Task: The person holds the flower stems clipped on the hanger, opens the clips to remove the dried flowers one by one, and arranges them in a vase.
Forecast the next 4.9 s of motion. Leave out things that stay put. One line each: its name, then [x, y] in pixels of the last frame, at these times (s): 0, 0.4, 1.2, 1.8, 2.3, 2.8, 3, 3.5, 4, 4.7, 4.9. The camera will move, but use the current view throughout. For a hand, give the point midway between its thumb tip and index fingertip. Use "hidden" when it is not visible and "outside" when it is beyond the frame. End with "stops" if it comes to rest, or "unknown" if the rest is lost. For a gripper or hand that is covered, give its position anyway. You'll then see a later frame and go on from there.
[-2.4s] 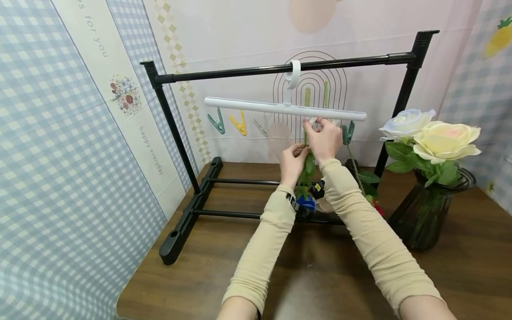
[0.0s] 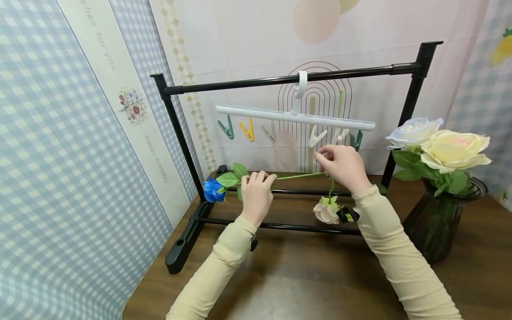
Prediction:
blue rose: [216, 190] [233, 196] [243, 210] [243, 204] [254, 172] [323, 81] [396, 33] outside outside outside outside
left hand: [272, 180] [291, 194] [304, 211] [310, 200] [337, 192] [369, 201] [386, 207] [409, 197] [421, 198] [437, 205] [437, 206]
right hand: [316, 154] [307, 181] [322, 216] [328, 204] [354, 178] [419, 146] [443, 142] [500, 139] [499, 157] [475, 177] [469, 181]

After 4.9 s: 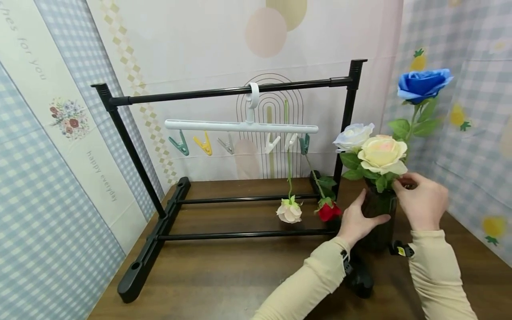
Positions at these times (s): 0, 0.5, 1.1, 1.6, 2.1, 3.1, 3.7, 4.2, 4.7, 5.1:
blue rose: [423, 88] [408, 106] [405, 128] stops
peach rose: [289, 210] [289, 210] [289, 210] [289, 210] [289, 210] [289, 217] [270, 209] [237, 204] [211, 201] [201, 195]
left hand: [378, 200] [376, 199] [373, 198] [335, 166] [288, 162] [290, 174] [283, 167] [271, 170] [254, 181] [249, 183]
right hand: [399, 177] [400, 179] [408, 178] [337, 154] [299, 139] [287, 136] [293, 133] [293, 131] [299, 128] [300, 142]

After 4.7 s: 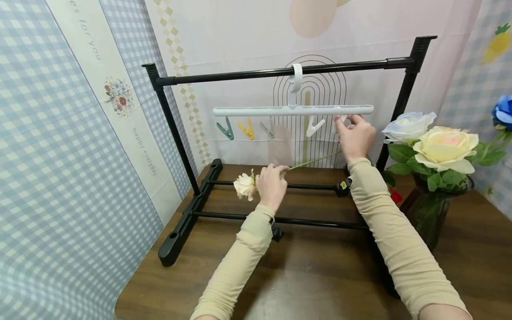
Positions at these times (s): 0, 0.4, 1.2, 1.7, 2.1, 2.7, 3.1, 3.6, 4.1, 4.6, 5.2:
peach rose: [246, 185] [238, 179] [238, 184] [237, 195] [235, 186] [344, 52] [438, 12] [450, 18] [500, 25] [468, 63] [432, 100]
left hand: [288, 169] [283, 171] [285, 182] [283, 196] [290, 189] [348, 195] [384, 191] [410, 187] [421, 198] [424, 202] [422, 203]
right hand: [341, 116] [341, 132] [306, 182] [306, 200] [307, 190] [358, 145] [416, 122] [435, 119] [446, 133] [440, 151] [436, 166]

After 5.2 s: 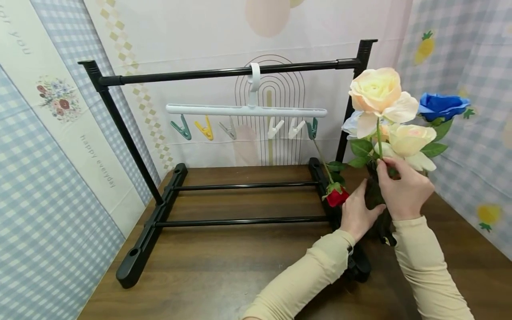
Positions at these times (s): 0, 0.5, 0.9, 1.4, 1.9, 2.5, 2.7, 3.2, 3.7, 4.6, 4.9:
peach rose: [379, 98] [370, 116] [371, 119] [375, 122] stops
red rose: [337, 196] [337, 196] [337, 196] [337, 196] [337, 196] [337, 196] [337, 203] [339, 208] [328, 206] [257, 188] [240, 185]
dark green clothespin: [312, 129] [312, 129] [312, 129] [312, 129] [312, 129] [312, 129] [312, 129] [311, 132] [310, 137] [315, 138] [322, 133]
left hand: [377, 190] [375, 190] [376, 190] [379, 191] [367, 183] [321, 158] [329, 160] [332, 164] [323, 164] [288, 161] [274, 164]
right hand: [386, 157] [384, 164] [384, 166] [392, 168] [353, 169] [321, 132] [317, 126] [317, 130] [320, 131] stops

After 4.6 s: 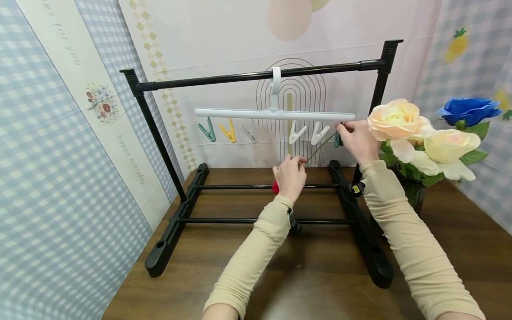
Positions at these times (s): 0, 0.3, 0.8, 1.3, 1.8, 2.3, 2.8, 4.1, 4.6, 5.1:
red rose: [277, 188] [261, 184] [256, 187] [256, 186] [258, 187] [259, 186] [270, 189] [464, 101] [476, 81] [449, 113]
white clip hanger: [274, 114] [278, 114] [274, 114] [285, 114] stops
dark green clothespin: [338, 136] [345, 131] [344, 137] [349, 142] stops
left hand: [307, 163] [294, 165] [293, 180] [293, 186] [297, 188] [299, 189] [318, 189] [373, 203] [401, 188] [408, 185]
right hand: [341, 132] [342, 133] [336, 137] [333, 159] [306, 185] [313, 189] [325, 185] [431, 146] [432, 138] [424, 155]

